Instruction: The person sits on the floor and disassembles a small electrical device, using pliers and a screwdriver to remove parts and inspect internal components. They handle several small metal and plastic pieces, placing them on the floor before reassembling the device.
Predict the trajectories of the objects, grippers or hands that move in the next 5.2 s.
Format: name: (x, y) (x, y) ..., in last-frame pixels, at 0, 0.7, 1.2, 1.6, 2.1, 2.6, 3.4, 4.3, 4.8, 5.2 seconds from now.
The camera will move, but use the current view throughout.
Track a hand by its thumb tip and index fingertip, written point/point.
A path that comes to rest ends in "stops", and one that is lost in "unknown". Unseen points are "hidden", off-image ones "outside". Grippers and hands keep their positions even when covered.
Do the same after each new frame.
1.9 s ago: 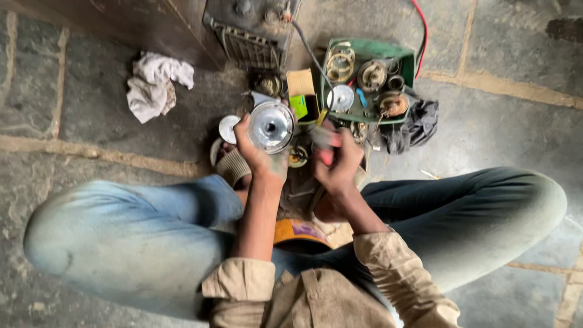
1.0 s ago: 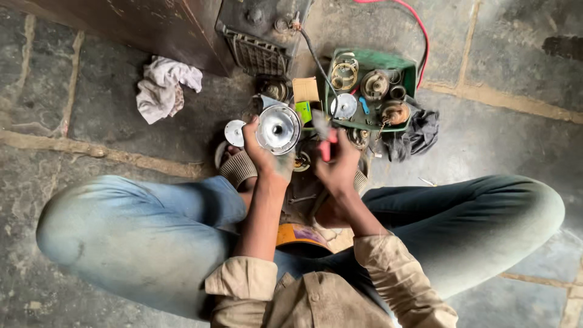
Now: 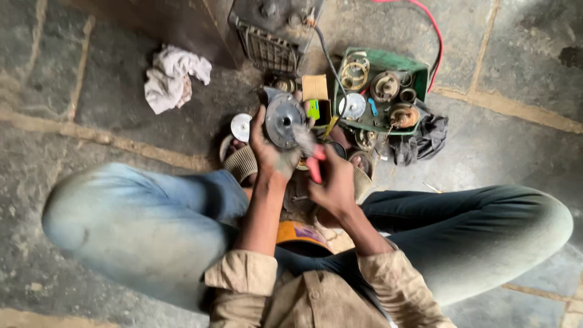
red-handled pliers: (312, 153) (313, 154) (341, 165) (318, 147) (314, 156) (323, 157) (326, 151) (318, 147) (316, 142) (304, 154)
left hand: (260, 108)/(287, 92) (264, 111)/(290, 95) (260, 111)/(286, 93) (254, 108)/(283, 88) (251, 107)/(284, 89) (255, 109)/(284, 91) (249, 107)/(279, 86) (254, 102)/(286, 85) (264, 101)/(303, 93) (268, 102)/(301, 95)
right hand: (315, 177)/(313, 158) (311, 174)/(311, 155) (326, 163)/(331, 154) (305, 163)/(311, 147) (319, 169)/(315, 165) (327, 166)/(323, 166) (332, 162)/(319, 156) (324, 161)/(321, 160) (322, 159)/(324, 131) (314, 167)/(308, 144)

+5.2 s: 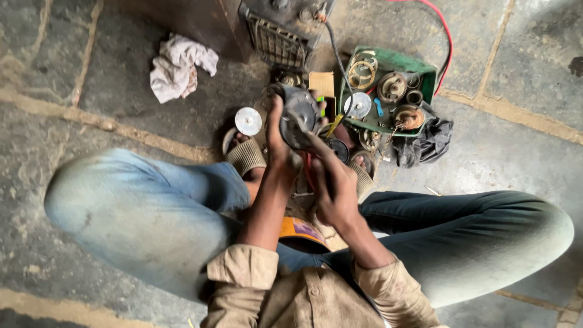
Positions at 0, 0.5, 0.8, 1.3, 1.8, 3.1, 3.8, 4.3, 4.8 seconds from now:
black snail horn housing with shiny round face: (299, 118) (299, 119) (299, 118) (302, 117) (302, 116) (302, 117) (304, 126) (311, 136) (312, 136)
red-handled pliers: (308, 150) (311, 153) (336, 149) (317, 156) (309, 148) (317, 155) (355, 123) (380, 138) (385, 136)
left hand: (274, 97)/(307, 91) (278, 99)/(309, 90) (273, 102)/(304, 90) (279, 96)/(310, 89) (279, 97)/(308, 90) (280, 98)/(302, 89) (281, 98)/(318, 102) (300, 106)/(329, 120) (302, 105)/(332, 118)
right hand: (318, 164)/(312, 140) (321, 168)/(319, 145) (344, 167)/(350, 139) (325, 164)/(320, 142) (314, 164)/(312, 141) (323, 161)/(316, 142) (361, 141)/(367, 114) (367, 130)/(381, 116) (371, 127)/(383, 119)

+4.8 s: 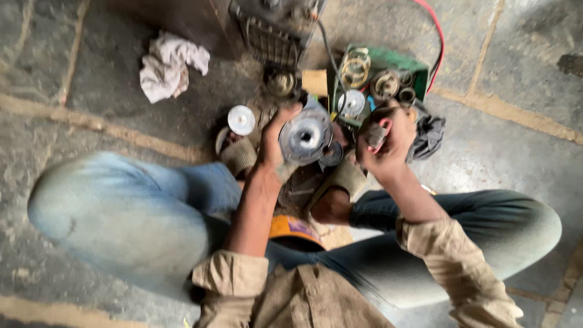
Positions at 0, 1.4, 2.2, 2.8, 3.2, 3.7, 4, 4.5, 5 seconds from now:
black snail horn housing with shiny round face: (305, 135) (312, 115) (299, 107) (305, 110) (332, 128) (355, 137) (358, 140) (357, 136) (358, 134)
red-handled pliers: (378, 135) (405, 162) stops
yellow-handled screwdriver: hidden hidden (330, 133) (333, 129) (360, 127) (388, 103) (385, 101) (384, 100) (392, 98)
left hand: (295, 104)/(325, 117) (300, 115)/(295, 101) (303, 111)/(288, 96) (309, 116)/(294, 103) (337, 134)/(327, 117) (353, 176)/(364, 128) (348, 177)/(373, 132) (347, 169)/(368, 122) (334, 142)/(338, 115)
right hand: (363, 126)/(376, 118) (358, 129)/(360, 125) (346, 149)/(345, 140) (344, 143)/(343, 138) (355, 136)/(337, 129) (369, 136)/(357, 116) (375, 136)/(361, 115) (374, 127)/(361, 115) (386, 122)/(363, 112)

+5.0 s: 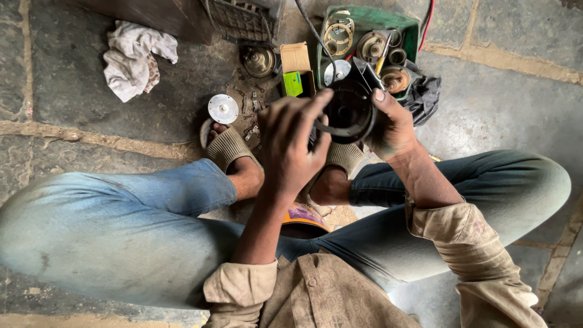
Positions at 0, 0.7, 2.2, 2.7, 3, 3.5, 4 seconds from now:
black snail horn housing with shiny round face: (348, 109) (340, 117) (308, 94) (308, 99) (312, 101) (323, 102) (320, 112)
yellow-handled screwdriver: (381, 63) (375, 65) (329, 108) (325, 112) (320, 112) (327, 109) (317, 118)
left hand: (323, 121)/(323, 92) (301, 109)/(310, 96) (295, 105)/(281, 92) (297, 107)/(282, 92) (300, 109)/(279, 84) (298, 101)/(298, 81) (295, 121)/(302, 109)
right hand: (377, 91)/(351, 83) (369, 101)/(352, 80) (332, 124)/(341, 113) (336, 123)/(342, 120) (333, 123)/(337, 116) (338, 118)/(340, 112) (331, 129)/(333, 121)

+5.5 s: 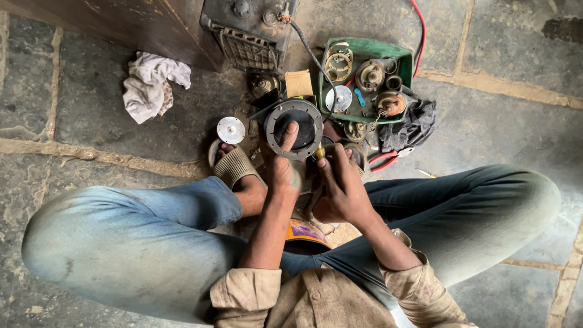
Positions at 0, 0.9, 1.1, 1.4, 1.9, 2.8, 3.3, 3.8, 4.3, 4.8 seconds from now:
black snail horn housing with shiny round face: (293, 126) (303, 128) (303, 129) (303, 129) (305, 131) (263, 118) (217, 109) (220, 113) (225, 113) (225, 113)
yellow-handled screwdriver: (320, 151) (319, 132) (322, 128) (341, 127) (340, 127) (341, 117) (345, 146) (352, 154) (340, 146) (342, 150)
thin dark gasket ring with holes: (294, 129) (310, 132) (311, 133) (308, 135) (310, 137) (302, 138) stops
left hand: (293, 126)/(301, 116) (299, 123)/(288, 109) (301, 121)/(292, 108) (306, 122)/(297, 108) (309, 124)/(298, 105) (259, 106)/(242, 108) (217, 103)/(204, 104) (211, 112)/(198, 118) (317, 146)/(307, 142) (316, 149)/(303, 137)
right hand: (320, 161)/(322, 154) (324, 149)/(328, 140) (333, 148)/(336, 134) (342, 135)/(345, 123) (349, 136)/(349, 125) (334, 125)/(338, 122) (346, 144)/(361, 136) (318, 176)/(322, 171) (343, 160)/(343, 153) (343, 150)/(352, 148)

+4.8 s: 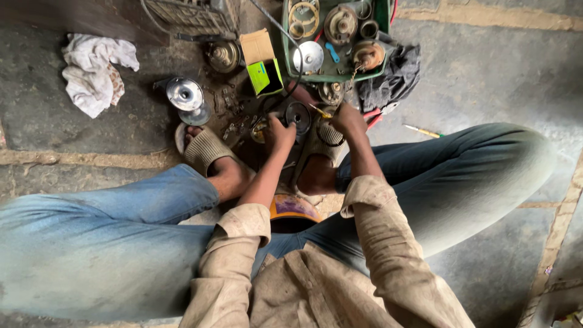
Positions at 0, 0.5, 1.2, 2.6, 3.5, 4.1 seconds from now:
yellow-handled screwdriver: (325, 114) (321, 109) (325, 92) hidden (323, 118) hidden
thin dark gasket ring with holes: (275, 106) (275, 106) (275, 106) (275, 106) (274, 75) (268, 105)
black plastic snail horn housing: (297, 118) (286, 104) (244, 117) (181, 114) (229, 124) (230, 113)
left hand: (296, 117)/(281, 106) (286, 117)/(271, 101) (236, 134)/(236, 126) (194, 118)/(184, 102) (251, 117)/(230, 103) (255, 134)/(255, 114)
right hand: (326, 114)/(336, 109) (321, 113)/(322, 111) (321, 94)/(327, 91) (330, 75)/(330, 70) (288, 53)/(279, 57) (279, 109)/(271, 99)

